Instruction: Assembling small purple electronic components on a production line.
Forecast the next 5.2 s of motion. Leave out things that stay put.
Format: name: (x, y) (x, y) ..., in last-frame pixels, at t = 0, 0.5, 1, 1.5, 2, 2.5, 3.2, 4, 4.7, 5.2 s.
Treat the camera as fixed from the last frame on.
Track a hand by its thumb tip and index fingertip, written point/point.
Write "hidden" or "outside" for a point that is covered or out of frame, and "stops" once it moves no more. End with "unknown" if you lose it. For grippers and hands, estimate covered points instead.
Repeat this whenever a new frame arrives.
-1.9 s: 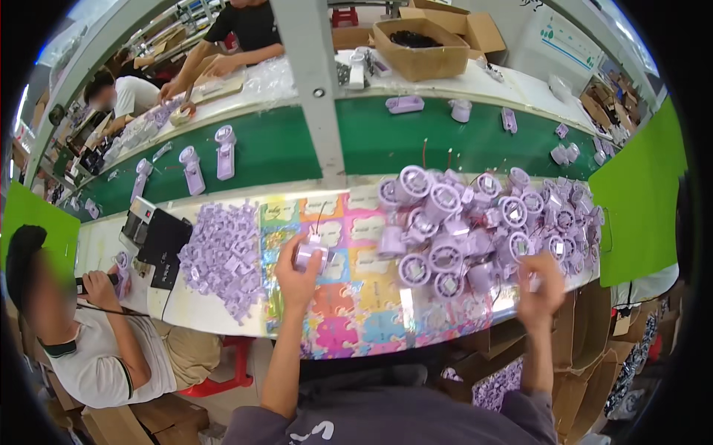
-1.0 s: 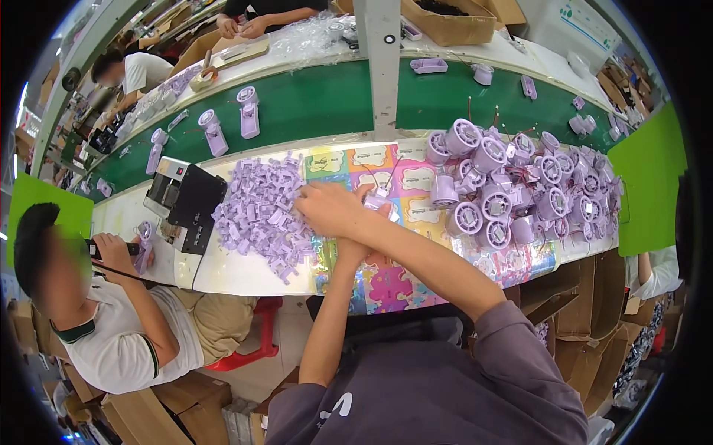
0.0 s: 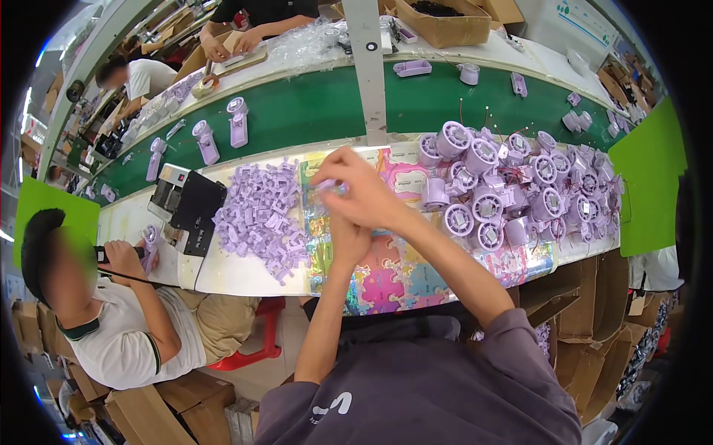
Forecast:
purple round fan head: (373, 211) (360, 207) (353, 249) (353, 251) (360, 252) (360, 268) (375, 230) (367, 232) (370, 215) (374, 209)
small purple hinge clip: (329, 186) (419, 198) (404, 216) (388, 225) (379, 234) (372, 248) (371, 206) (359, 209) (369, 193) (370, 190)
purple handle shell: (412, 68) (412, 68) (412, 68) (412, 68) (412, 68) (412, 68) (412, 68) (369, 79) (322, 108) (343, 217)
left hand: (376, 214)/(373, 199) (368, 211)/(358, 192) (352, 242)/(359, 228) (353, 242)/(360, 231) (357, 249)/(363, 231) (363, 254)/(361, 249) (332, 157)/(347, 155) (357, 88)/(355, 62) (331, 119)/(309, 119) (353, 227)/(331, 206)
right hand: (325, 195)/(317, 182) (416, 208)/(410, 185) (412, 214)/(392, 195) (387, 234)/(378, 219) (382, 237)/(379, 215) (375, 253)/(371, 242) (366, 245)/(386, 204) (361, 250)/(373, 208) (366, 234)/(379, 199) (377, 225)/(381, 206)

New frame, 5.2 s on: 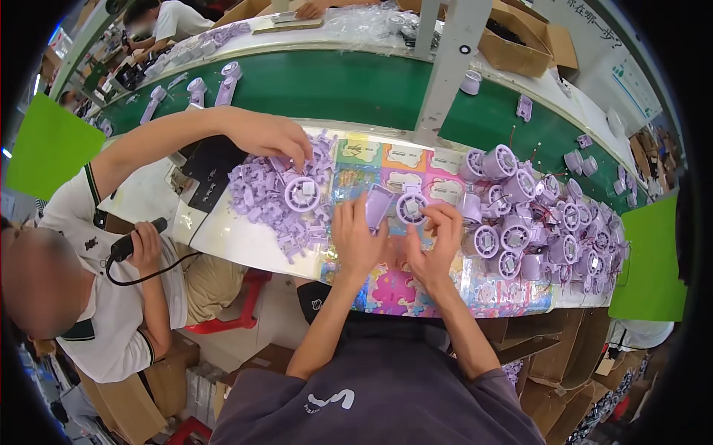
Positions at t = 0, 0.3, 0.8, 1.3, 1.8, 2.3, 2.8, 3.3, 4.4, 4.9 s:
purple round fan head: (302, 194) (302, 194) (297, 182) (448, 233) (491, 272) (470, 294) (479, 282) (493, 294) (486, 318) (506, 302)
purple handle shell: (278, 161) (278, 161) (285, 149) (363, 209) (425, 257) (414, 293) (396, 289) (443, 262) (455, 274) (455, 274)
left hand: (380, 219)/(365, 192) (395, 221)/(381, 195) (393, 220)/(374, 191) (351, 246)/(326, 196) (371, 265)/(341, 192) (405, 295)/(422, 277) (415, 290)/(415, 273) (421, 267)/(435, 247) (426, 287)/(432, 282) (447, 316)/(454, 305)
right hand: (410, 225)/(422, 208) (305, 170)/(321, 151) (288, 184)/(313, 147) (417, 257)/(439, 195) (461, 286)/(473, 236) (448, 309)/(449, 272) (456, 300)/(466, 262) (473, 312)/(476, 287) (460, 325)/(473, 332) (481, 309)/(498, 305)

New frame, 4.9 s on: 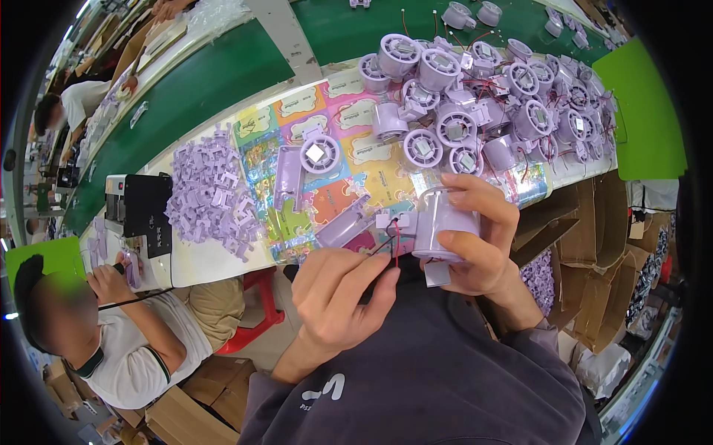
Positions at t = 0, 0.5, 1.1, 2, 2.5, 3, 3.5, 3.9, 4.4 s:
purple round fan head: (446, 226) (463, 257) (470, 257) (469, 250) (471, 232) (427, 221) (426, 216) (419, 224) (415, 227)
purple handle shell: (344, 224) (344, 224) (344, 224) (344, 224) (344, 224) (361, 220) (364, 232) (357, 233) (347, 231)
left hand: (386, 263)/(380, 252) (397, 278)/(404, 265) (415, 296)/(421, 287) (448, 302)/(454, 297) (379, 234)/(357, 177) (369, 235)/(364, 194) (376, 246)/(378, 197) (375, 245)/(382, 199) (376, 241)/(375, 200)
right hand: (434, 237)/(436, 234) (433, 269)/(468, 284) (431, 281)/(483, 273) (425, 312)/(499, 240) (448, 255)/(475, 217) (424, 237)/(417, 193) (424, 234)/(412, 183) (417, 241)/(403, 192) (410, 239)/(395, 198)

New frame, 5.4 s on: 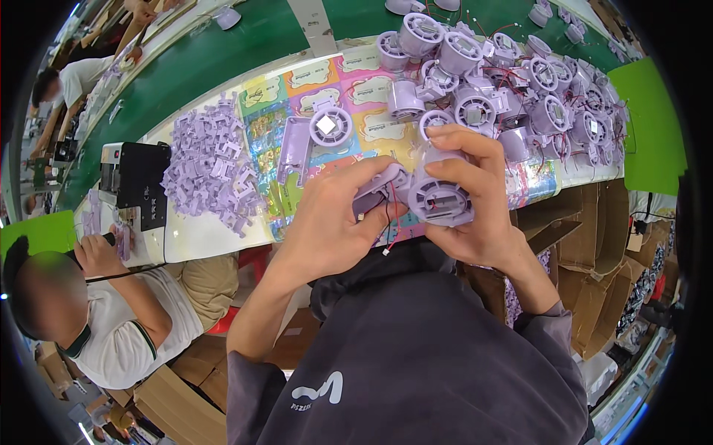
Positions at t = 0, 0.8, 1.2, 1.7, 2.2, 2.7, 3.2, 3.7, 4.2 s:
purple round fan head: (441, 194) (490, 254) (473, 231) (459, 189) (503, 186) (516, 196) (488, 215) (484, 229) (488, 238)
purple handle shell: (379, 189) (390, 242) (388, 227) (382, 204) (388, 208) (394, 169) stops
left hand: (395, 211)/(390, 166) (414, 274)/(426, 205) (396, 253)/(413, 191) (414, 222)/(412, 183) (381, 205)/(394, 169) (380, 174)/(390, 143) (438, 260)/(480, 237) (437, 266)/(451, 244) (434, 284)/(426, 254)
right hand: (430, 210)/(426, 165) (438, 304)/(495, 272) (434, 244)/(468, 239) (458, 211)/(458, 148) (469, 216)/(525, 160) (504, 258)/(542, 151) (488, 290)/(472, 163) (497, 297)/(461, 169) (513, 305)/(457, 172)

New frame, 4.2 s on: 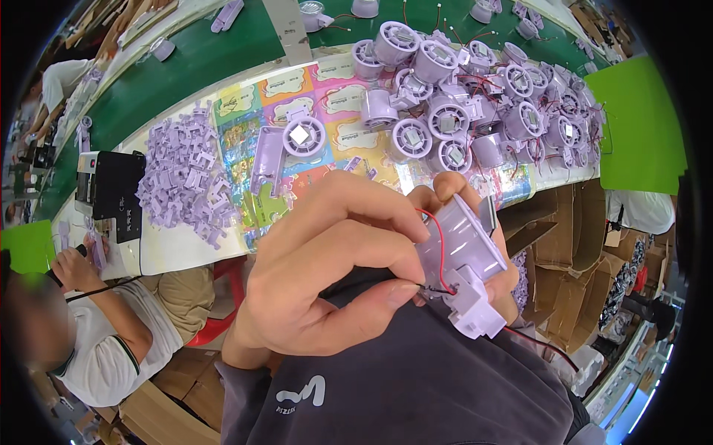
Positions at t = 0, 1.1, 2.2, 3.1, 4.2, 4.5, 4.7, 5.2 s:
purple round fan head: (462, 245) (570, 227) hidden hidden hidden hidden hidden hidden
purple handle shell: (359, 168) (359, 168) (359, 168) (359, 168) (342, 196) (342, 194) (339, 191) (329, 192)
purple handle shell: (226, 16) (226, 16) (226, 16) (226, 16) (199, 34) (222, 30) (200, 38) (242, 106)
left hand: (410, 293)/(400, 265) (364, 209)/(370, 202) (393, 210)/(385, 184) (422, 204)/(422, 198) (200, 49)/(195, 41) (229, 40)/(220, 39) (215, 48)/(202, 42) (253, 129)/(232, 105)
right hand: (490, 308)/(430, 181) (545, 243)/(587, 212) (609, 198)/(607, 198) (617, 206)/(617, 210) (354, 224)/(344, 189) (357, 217)/(345, 181) (356, 210)/(344, 174) (361, 201)/(356, 161)

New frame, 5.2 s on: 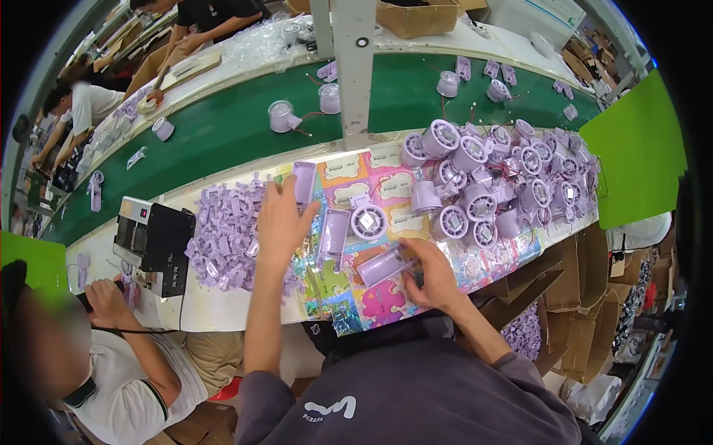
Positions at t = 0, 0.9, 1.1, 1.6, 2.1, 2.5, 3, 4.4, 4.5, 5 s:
purple round fan head: (369, 221) (434, 235) (432, 256) (419, 259) (376, 227) (207, 103) (195, 118) (195, 118) (195, 118) hidden
small purple hinge clip: (360, 201) (402, 249) (405, 267) (401, 257) (356, 239) (205, 118) hidden (186, 147) (186, 147) hidden
purple handle shell: (332, 236) (332, 236) (332, 236) (332, 236) (334, 235) (336, 235) (356, 222) (355, 212) stops
purple handle shell: (383, 266) (375, 281) (373, 278) (373, 268) (325, 250) (205, 139) (198, 145) (198, 145) (198, 145) hidden
purple round fan head: (282, 116) (282, 116) (282, 116) (282, 116) (282, 116) (282, 116) (282, 116) (292, 301) (307, 295) (345, 289)
small purple hinge clip: hidden hidden hidden hidden hidden hidden hidden (329, 232) (326, 257) (359, 262)
left hand: (313, 205)/(293, 180) (376, 299)/(372, 251) (374, 302)/(377, 253) (387, 279)/(382, 250) (337, 252)/(331, 227) (204, 122)/(200, 131) (210, 118)/(189, 124) (316, 290)/(277, 279) (329, 284)/(295, 273) (360, 284)/(343, 270)
right hand: (408, 273)/(408, 240) (433, 258)/(412, 232) (443, 273)/(411, 264) (431, 273)/(397, 269) (394, 262)/(377, 246) (358, 254)/(347, 225) (371, 236)/(376, 218) (335, 238)/(336, 220) (334, 266)/(333, 243) (367, 271)/(361, 258)

